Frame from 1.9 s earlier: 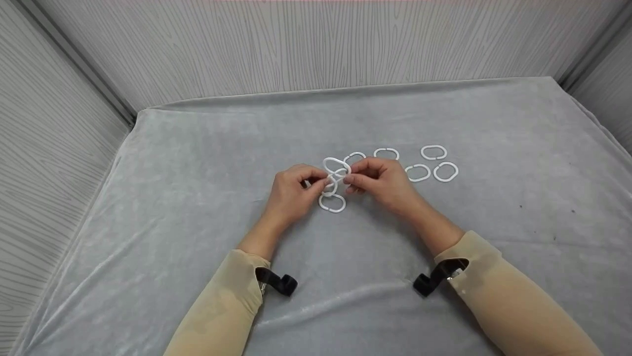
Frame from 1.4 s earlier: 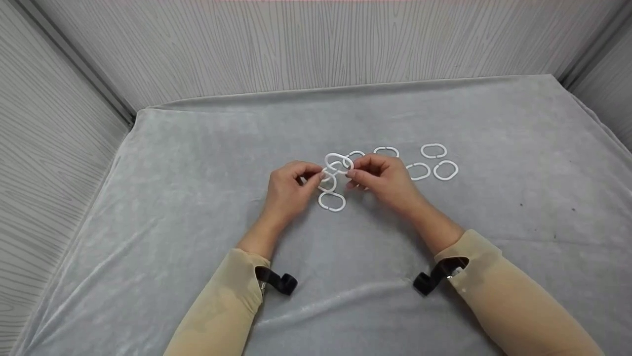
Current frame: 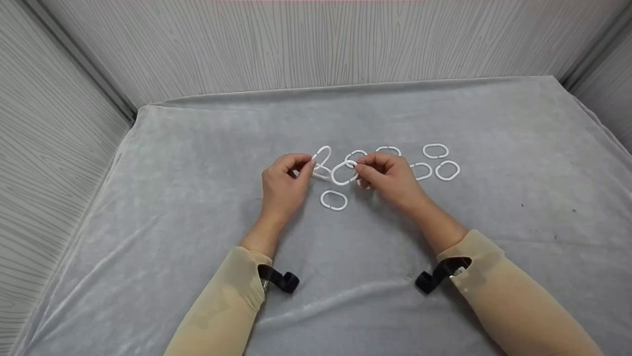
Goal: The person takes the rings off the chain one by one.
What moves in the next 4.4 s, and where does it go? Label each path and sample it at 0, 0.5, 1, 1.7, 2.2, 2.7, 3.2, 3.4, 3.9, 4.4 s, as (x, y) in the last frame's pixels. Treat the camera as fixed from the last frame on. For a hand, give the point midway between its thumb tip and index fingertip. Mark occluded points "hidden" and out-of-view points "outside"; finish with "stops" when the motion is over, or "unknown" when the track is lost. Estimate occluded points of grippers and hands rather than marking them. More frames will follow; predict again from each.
chain of white plastic rings: (322, 163) (321, 162) (323, 163) (323, 163) (323, 164) (324, 163) (328, 167) (331, 170) (348, 179) (351, 185)
white plastic ring: (345, 173) (345, 176) (353, 185) (364, 203) stops
left hand: (308, 157) (308, 156) (308, 156) (309, 157) (310, 157) (311, 157) (316, 160) (318, 162) (335, 168) (340, 171)
right hand: (351, 165) (350, 165) (357, 173) (365, 188) (366, 189) (367, 187) (370, 181) (368, 176) (361, 162) (357, 169)

